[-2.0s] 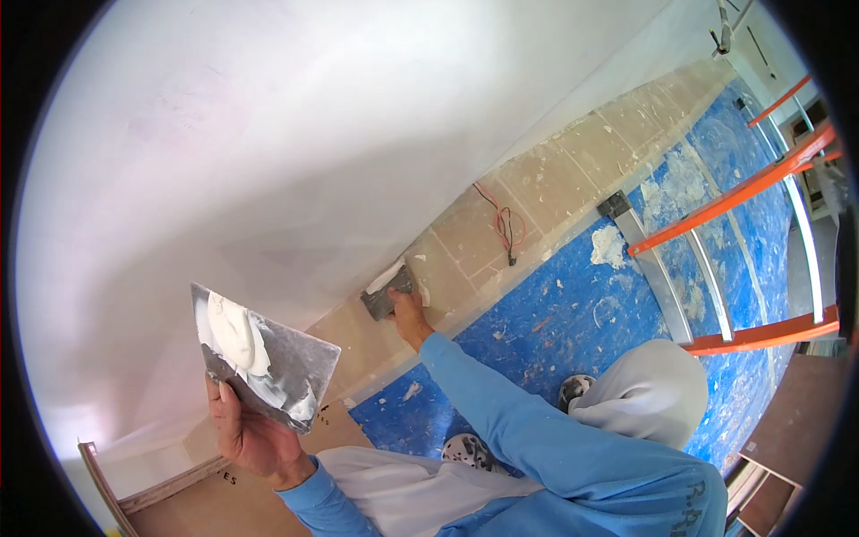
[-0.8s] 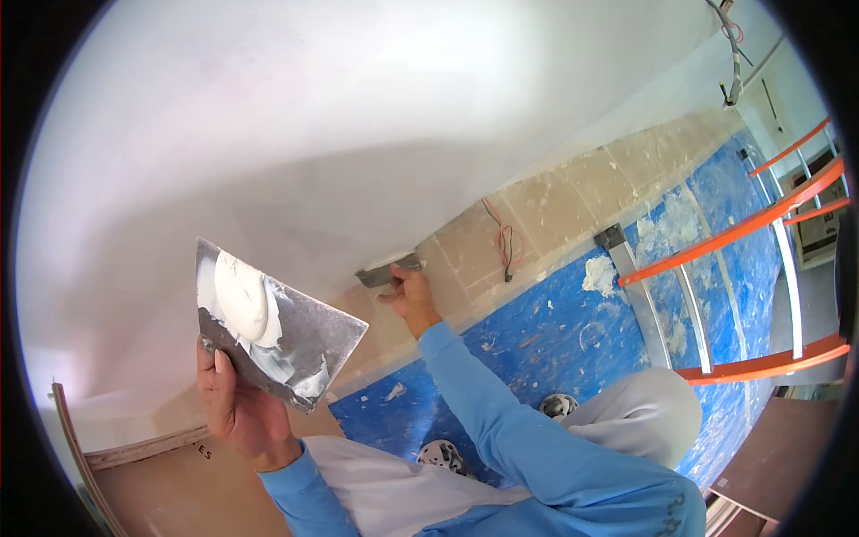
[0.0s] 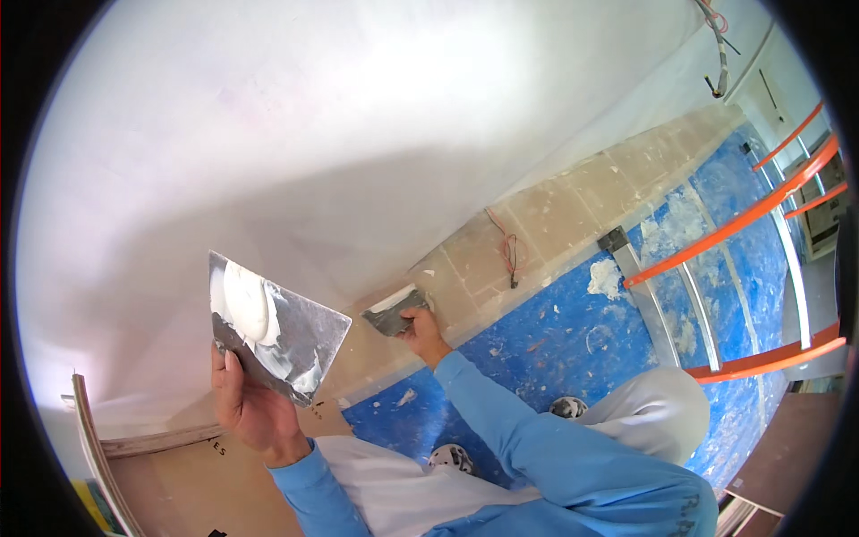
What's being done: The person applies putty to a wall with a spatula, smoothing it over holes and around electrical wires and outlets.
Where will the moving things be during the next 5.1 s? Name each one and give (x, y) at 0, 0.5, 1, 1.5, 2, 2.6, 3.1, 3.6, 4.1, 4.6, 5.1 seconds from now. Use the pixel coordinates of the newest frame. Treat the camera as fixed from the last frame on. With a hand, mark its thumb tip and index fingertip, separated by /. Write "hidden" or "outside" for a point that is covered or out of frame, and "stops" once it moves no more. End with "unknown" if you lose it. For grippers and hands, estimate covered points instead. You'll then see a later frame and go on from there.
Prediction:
wide metal putty blade with a mound of putty: (275, 326) (270, 333) (278, 336) (385, 324) (356, 353) (297, 333) (295, 303) (311, 332) (252, 342) stops
small metal putty spatula: (396, 310) (377, 295) (454, 217) (458, 245) (462, 275) (363, 388) (404, 277) (435, 244) (398, 311) (342, 332) (365, 309)
left hand: (226, 359)/(227, 318) (218, 365)/(217, 325) (233, 363)/(233, 328) (326, 344)/(326, 308) (289, 362)/(297, 325) (248, 362)/(245, 330) (274, 339)/(260, 312) (280, 350)/(277, 331) (219, 363)/(221, 337) stops
right hand: (404, 307)/(402, 301) (385, 287)/(381, 279) (472, 214)/(465, 205) (430, 333)/(385, 275) (462, 290)/(457, 271) (386, 383)/(374, 372) (428, 280)/(404, 263) (452, 258)/(436, 231) (390, 318)/(390, 331) (343, 331)/(341, 330) (363, 307)/(358, 302)

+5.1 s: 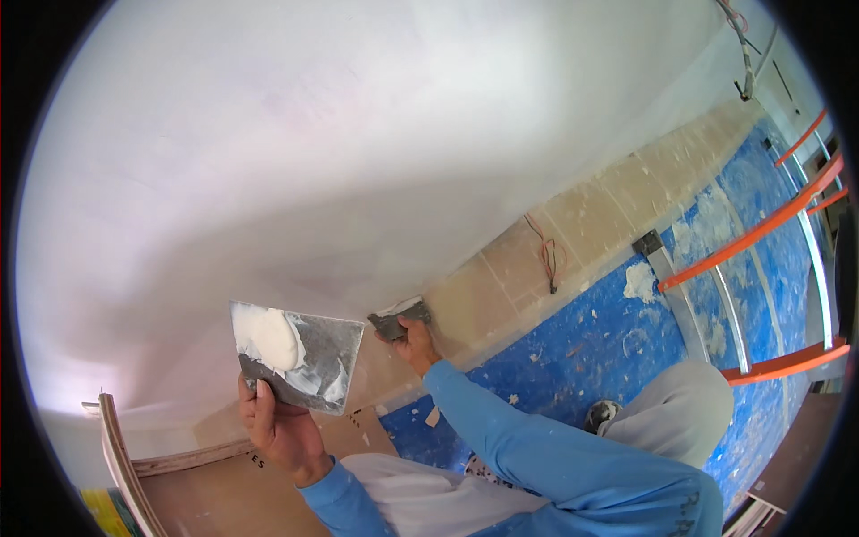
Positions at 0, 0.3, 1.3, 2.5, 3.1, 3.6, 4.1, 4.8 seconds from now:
wide metal putty blade with a mound of putty: (295, 356) (306, 353) (335, 338) (454, 303) (329, 332) (304, 345) (361, 331) (404, 317)
small metal putty spatula: (400, 318) (414, 305) (478, 245) (522, 253) (455, 312) (406, 296) (511, 190) (640, 157)
left hand: (258, 384)/(255, 356) (262, 383)/(259, 353) (280, 373)/(275, 340) (406, 318)/(415, 296) (284, 357)/(284, 326) (259, 375)/(258, 345) (298, 358)/(300, 325) (351, 347)/(356, 316)
right hand: (398, 316)/(392, 312) (414, 300)/(411, 293) (488, 235)/(483, 233) (526, 281)/(513, 231) (452, 315)/(448, 306) (418, 288)/(412, 284) (524, 186)/(514, 180) (629, 159)/(623, 151)

